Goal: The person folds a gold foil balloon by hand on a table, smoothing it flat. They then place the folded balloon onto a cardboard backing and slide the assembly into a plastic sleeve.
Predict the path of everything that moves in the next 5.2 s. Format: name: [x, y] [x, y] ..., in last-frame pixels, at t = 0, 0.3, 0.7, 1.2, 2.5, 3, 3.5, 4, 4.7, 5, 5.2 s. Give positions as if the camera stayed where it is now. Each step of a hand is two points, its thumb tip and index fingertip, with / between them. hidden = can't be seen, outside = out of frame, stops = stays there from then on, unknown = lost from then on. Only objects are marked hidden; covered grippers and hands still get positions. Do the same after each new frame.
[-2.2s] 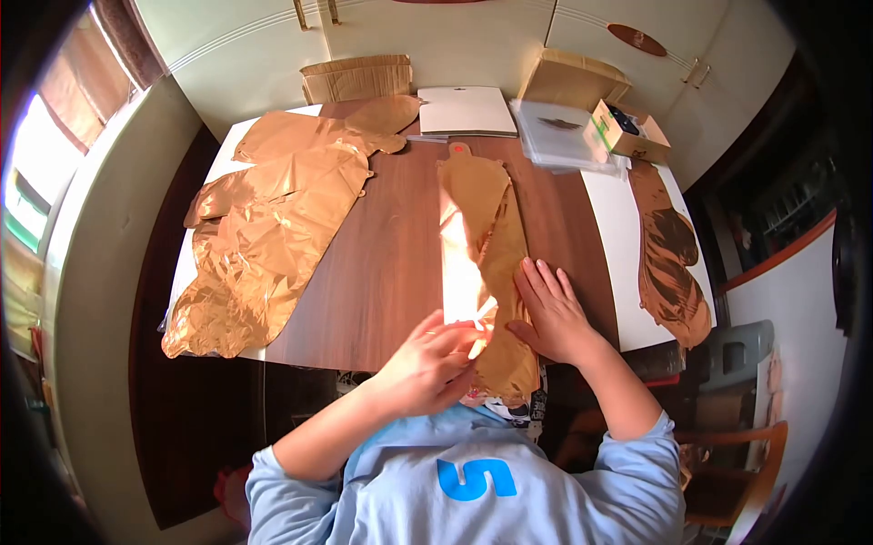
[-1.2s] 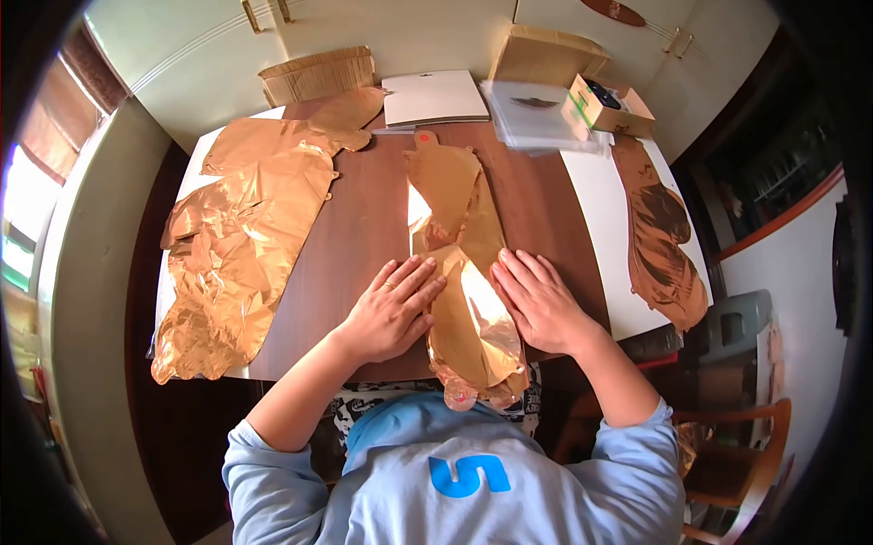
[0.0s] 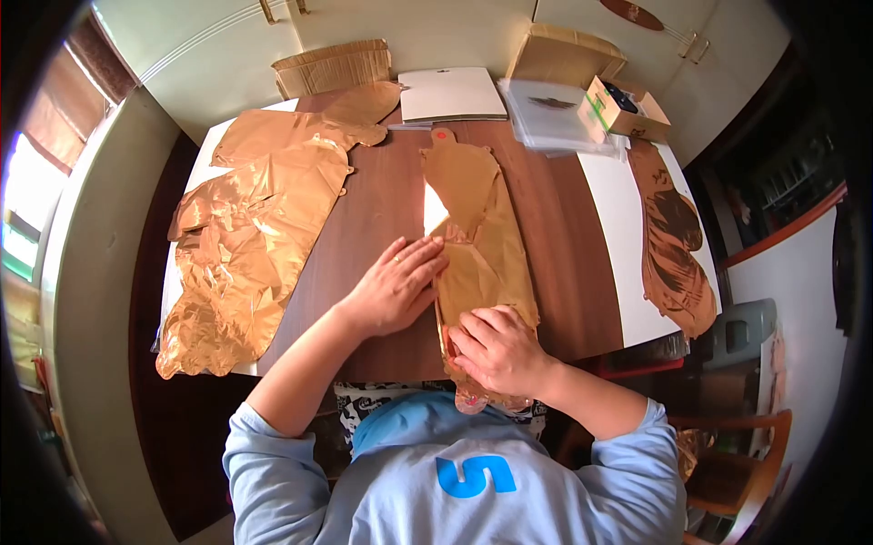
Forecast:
left hand: [432, 291]/[446, 257] [421, 228]/[432, 201] [441, 274]/[435, 224] [432, 254]/[431, 206] [430, 226]/[424, 185] [461, 304]/[454, 247] unknown
right hand: [459, 361]/[454, 331] [460, 362]/[452, 331] [460, 338]/[457, 306] [443, 357]/[437, 316] [444, 382]/[436, 333] [489, 138]/[488, 129] [477, 116]/[477, 112] [466, 119]/[470, 96] [477, 119]/[479, 112] stops

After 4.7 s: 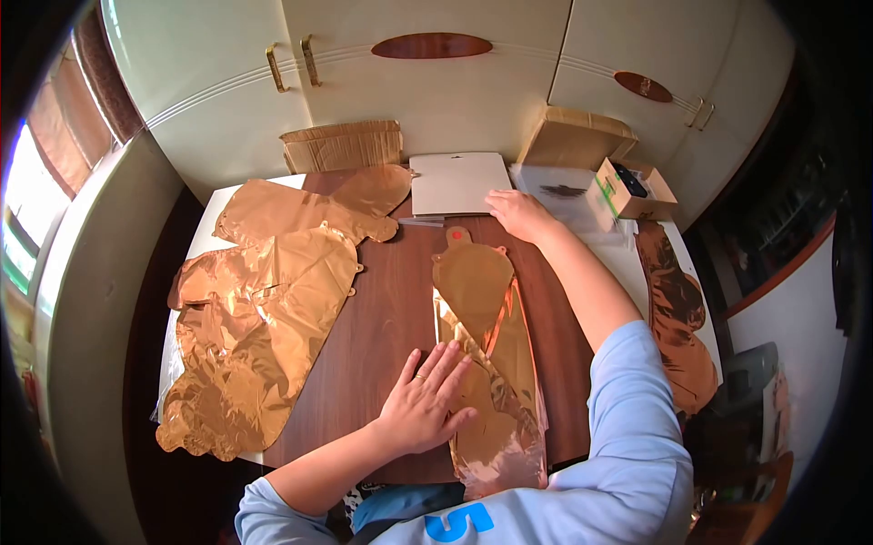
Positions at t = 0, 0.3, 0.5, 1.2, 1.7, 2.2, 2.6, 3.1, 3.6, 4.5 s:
gold foil balloon: [487, 352] [487, 352] [487, 352] [487, 352] [487, 352] [487, 352] [479, 386] [483, 399] [491, 408] [487, 382]
FALL printed cardboard backing: [460, 183] [460, 183] [460, 181] [466, 179] [536, 258] [495, 393] [493, 388] [498, 415] [501, 425] [495, 420]
left hand: [473, 412]/[465, 359] [439, 292]/[442, 272] [440, 210]/[439, 182] [439, 203]/[439, 203] [452, 435]/[456, 398] [438, 474]/[447, 455] [451, 443]/[464, 414] [454, 474]/[473, 446] [449, 483]/[474, 452] [463, 461]/[464, 422]
right hand: [489, 213]/[491, 205] [492, 215]/[489, 200] [491, 215]/[488, 201] [481, 207]/[485, 202] [568, 289]/[557, 280] [564, 461]/[564, 440] [539, 464]/[527, 443] [538, 476]/[535, 469] [539, 482]/[541, 478] [501, 483]/[508, 462]

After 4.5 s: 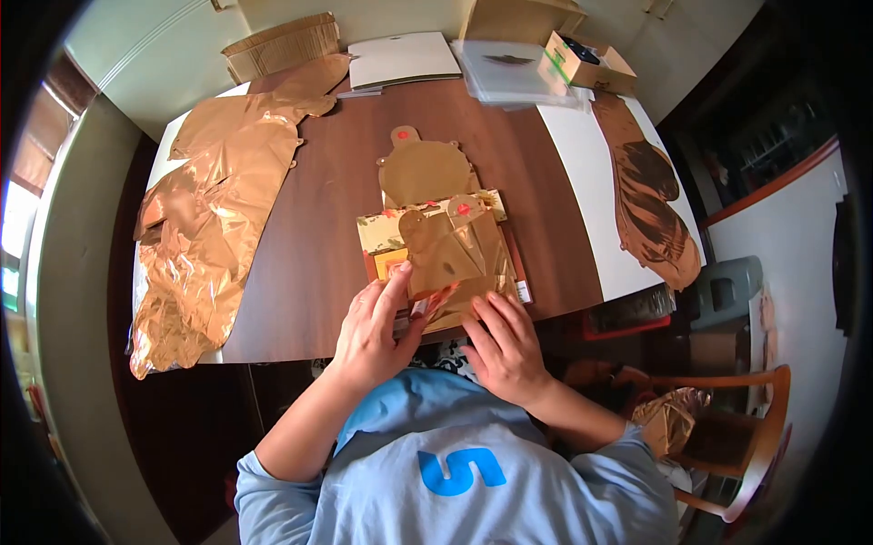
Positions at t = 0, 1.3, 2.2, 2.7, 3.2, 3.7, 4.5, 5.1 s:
gold foil balloon: [443, 245] [422, 240] [421, 247] [396, 249] [408, 250] [412, 248] stops
FALL printed cardboard backing: [441, 262] [423, 257] [502, 137] [498, 227] [546, 213] stops
left hand: [416, 321]/[405, 263] [462, 352]/[464, 289] [422, 351]/[448, 316] [417, 351]/[434, 318] [415, 340]/[428, 314] stops
right hand: [465, 350]/[467, 321] [504, 292]/[499, 273] [567, 150]/[566, 150] [571, 222]/[566, 224] [554, 275]/[559, 270] [484, 334]/[479, 331] [476, 326]/[478, 335] [481, 325]/[492, 332]

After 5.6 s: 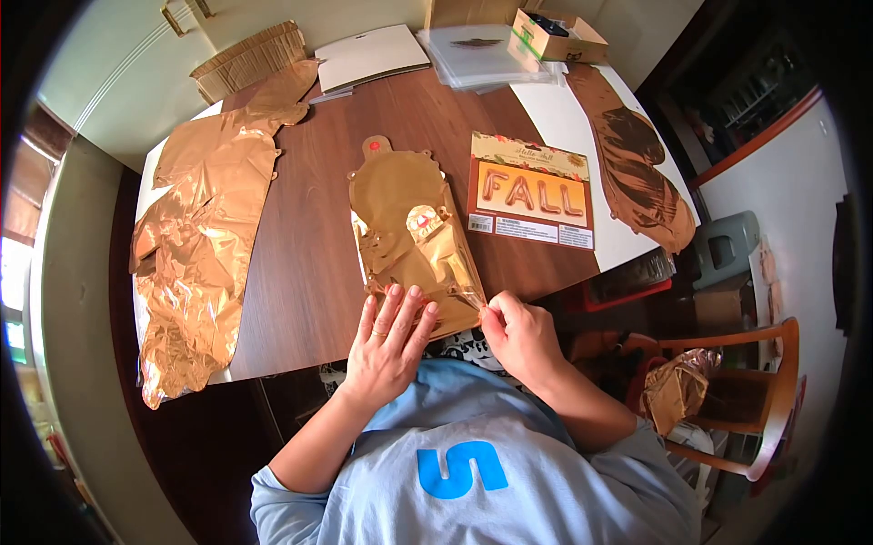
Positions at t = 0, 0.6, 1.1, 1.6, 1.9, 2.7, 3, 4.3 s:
gold foil balloon: [412, 240] [416, 239] [422, 236] [428, 232] [428, 232] [418, 237] [401, 235] [416, 240]
left hand: [417, 337]/[429, 304] [409, 341]/[422, 310] [417, 350]/[425, 306] [466, 284]/[483, 247] [440, 251]/[460, 214] [420, 362]/[415, 309] [412, 348]/[408, 296] [407, 378]/[385, 349]
right hand: [484, 311]/[496, 319] [490, 308]/[503, 315] [448, 352]/[439, 310] [446, 355]/[437, 308] [457, 345]/[439, 304] [470, 332]/[472, 271] [462, 317]/[468, 245] [491, 308]/[487, 298]

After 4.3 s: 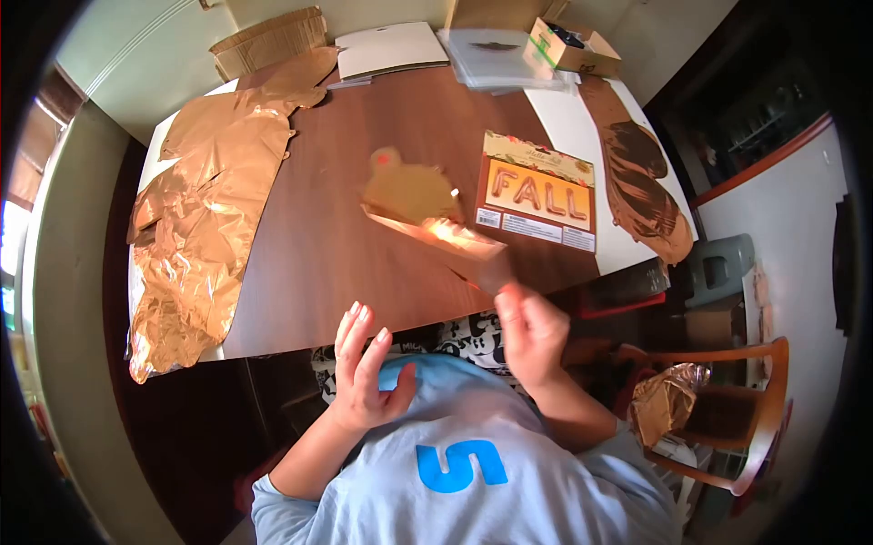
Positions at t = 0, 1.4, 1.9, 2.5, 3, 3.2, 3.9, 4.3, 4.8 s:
gold foil balloon: [430, 225] [400, 257] [406, 239] [403, 234] [404, 231] [417, 233] [416, 232] [415, 232] [412, 226]
left hand: [408, 364]/[392, 330] [408, 324]/[424, 315] [394, 295]/[388, 273] [386, 295]/[380, 273] [384, 294]/[378, 268] [382, 294]/[377, 268] [381, 293]/[372, 261] [386, 294]/[366, 252] [384, 294]/[360, 246]
right hand: [498, 298]/[494, 288] [470, 314]/[458, 328] [490, 314]/[490, 324] [486, 270]/[482, 275] [485, 283]/[487, 287] [482, 301]/[487, 312] [481, 296]/[491, 304] [489, 291]/[497, 284] [413, 357]/[397, 311]

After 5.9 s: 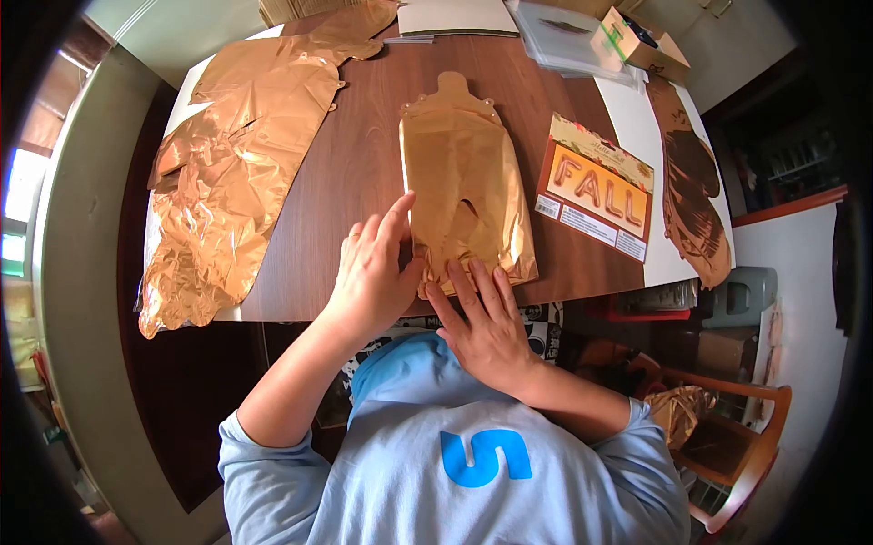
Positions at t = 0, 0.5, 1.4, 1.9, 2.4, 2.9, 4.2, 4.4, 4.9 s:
left hand: [409, 260]/[409, 194] [407, 292]/[419, 277] [411, 333]/[426, 293] [414, 337]/[428, 295] [505, 283]/[530, 232] [477, 223]/[499, 158] [430, 351]/[454, 289] [419, 354]/[443, 290] [422, 295]/[435, 239]
right hand: [445, 330]/[432, 284] [453, 325]/[431, 285] [453, 337]/[463, 272] [470, 335]/[491, 273] [479, 327]/[488, 275] [488, 321]/[490, 273] [452, 353]/[461, 281] [453, 352]/[455, 283] [455, 352]/[451, 287]

